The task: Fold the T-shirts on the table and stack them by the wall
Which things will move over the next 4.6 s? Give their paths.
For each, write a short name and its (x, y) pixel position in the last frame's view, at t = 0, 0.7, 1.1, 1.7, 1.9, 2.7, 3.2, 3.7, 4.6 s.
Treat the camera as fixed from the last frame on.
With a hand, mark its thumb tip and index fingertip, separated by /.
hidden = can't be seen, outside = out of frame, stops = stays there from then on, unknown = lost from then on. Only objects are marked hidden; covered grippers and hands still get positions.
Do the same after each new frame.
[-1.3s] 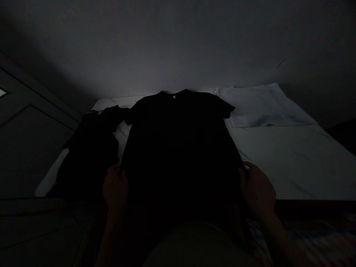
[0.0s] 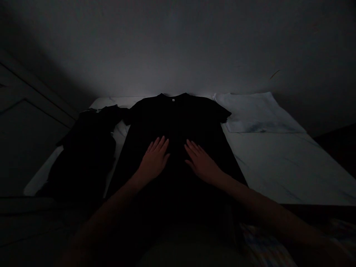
black T-shirt with white neck label: (176, 151) (176, 151) (176, 151) (176, 151) (176, 151) (176, 151) (176, 151) (172, 141) (169, 135)
left hand: (167, 156)/(167, 143) (165, 129)/(164, 121) (164, 111)/(160, 108) (163, 104)/(160, 99) (161, 105)/(159, 101) (112, 125)/(112, 115) (110, 119)/(105, 115) (132, 107)/(130, 107) (120, 110)/(122, 108)
right hand: (186, 160)/(184, 146) (175, 132)/(173, 124) (183, 110)/(185, 105) (184, 104)/(187, 99) (183, 105)/(187, 100) (183, 141)/(183, 132) (182, 142)/(182, 133) (178, 138)/(177, 131) (137, 109)/(138, 105)

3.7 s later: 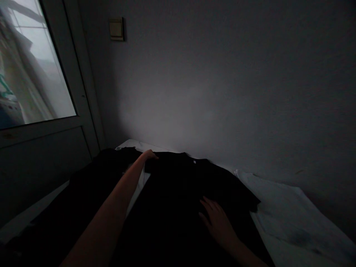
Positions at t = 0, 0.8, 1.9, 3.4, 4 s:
black T-shirt with white neck label: (188, 209) (186, 200) (198, 204) (194, 214) (191, 228)
left hand: (158, 155)/(155, 154) (147, 155)/(149, 154) (154, 150)/(155, 151) (233, 185)/(236, 188) (155, 189)/(155, 178)
right hand: (198, 211)/(197, 200) (161, 159)/(163, 154) (264, 199)/(257, 191) (235, 181)/(236, 175) (211, 188)/(213, 179)

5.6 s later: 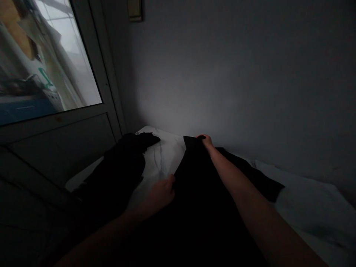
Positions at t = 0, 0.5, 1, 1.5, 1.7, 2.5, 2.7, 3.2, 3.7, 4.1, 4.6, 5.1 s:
black T-shirt with white neck label: (200, 204) (214, 219) (214, 219) (210, 207) (210, 199) (214, 202) (212, 202) (215, 211) (215, 211) (215, 211) (226, 230) (228, 234)
left hand: (171, 189)/(174, 182) (201, 208)/(203, 198) (193, 219)/(196, 207) (203, 160)/(205, 158) (204, 151)/(203, 145) (203, 150)/(200, 144) (204, 152)/(201, 144) (204, 151)/(203, 145) (203, 155)/(201, 150) (185, 207)/(192, 198) (166, 256)/(165, 232) outside
right hand: (198, 139)/(195, 138) (213, 151)/(212, 152) (217, 152)/(214, 155) (214, 160)/(213, 157) (215, 159)/(214, 155) (215, 161)/(216, 150) (215, 163)/(212, 158) (207, 159)/(211, 154) (197, 184)/(195, 174) (188, 240)/(181, 219) (182, 252)/(174, 243) outside

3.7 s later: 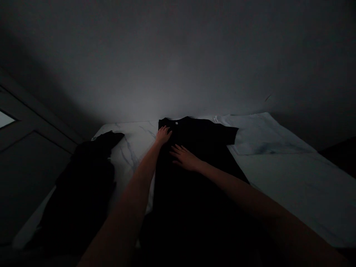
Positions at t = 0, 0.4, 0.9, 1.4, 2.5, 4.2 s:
black T-shirt with white neck label: (195, 180) (195, 180) (204, 187) (205, 190) (201, 194) (187, 182)
left hand: (171, 132)/(169, 128) (165, 189)/(170, 177) (157, 241)/(150, 224) outside (183, 196)/(188, 185) (179, 127)/(176, 127)
right hand: (172, 163)/(168, 154) (174, 215)/(164, 201) (170, 229)/(161, 226) (175, 259)/(172, 261) (252, 205)/(246, 193) (210, 213)/(201, 197)

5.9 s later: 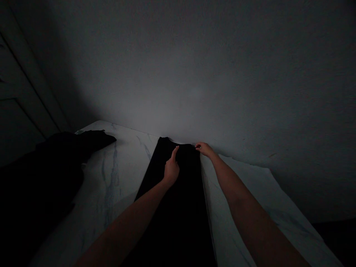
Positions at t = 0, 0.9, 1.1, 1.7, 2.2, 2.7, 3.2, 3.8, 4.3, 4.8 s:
black T-shirt with white neck label: (175, 202) (171, 220) (171, 226) (170, 244) (174, 246) (173, 241) (165, 220) (169, 218) (170, 232) (174, 252)
left hand: (175, 164)/(177, 148) (178, 163)/(178, 154) (181, 164)/(177, 154) (192, 204)/(188, 205) (182, 209)/(182, 190) (187, 194)/(187, 189) (173, 151)/(168, 150) (180, 157)/(183, 155) (187, 177)/(192, 172) outside
right hand: (196, 150)/(193, 149) (197, 200)/(193, 183) (199, 215)/(195, 198) (202, 212)/(196, 199) (202, 217)/(197, 200) (192, 234)/(189, 206) (188, 249)/(182, 215) (188, 250)/(182, 216) (188, 246)/(182, 214) outside

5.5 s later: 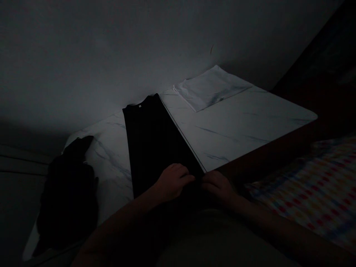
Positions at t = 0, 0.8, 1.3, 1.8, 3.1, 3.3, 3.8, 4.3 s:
black T-shirt with white neck label: (161, 157) (159, 160) (158, 164) (149, 167) (151, 143) stops
left hand: (183, 181)/(193, 178) (143, 215)/(150, 204) (152, 231)/(162, 213) (112, 170)/(117, 165) (134, 130)/(133, 124) (143, 132)/(138, 125) (145, 136)/(139, 128) (144, 166)/(138, 154)
right hand: (203, 185)/(198, 186) (203, 175)/(186, 178) (216, 185)/(192, 190) (180, 134)/(181, 140) (160, 110)/(158, 107) (156, 122)/(154, 115) (152, 128)/(150, 119) (170, 149)/(164, 141)

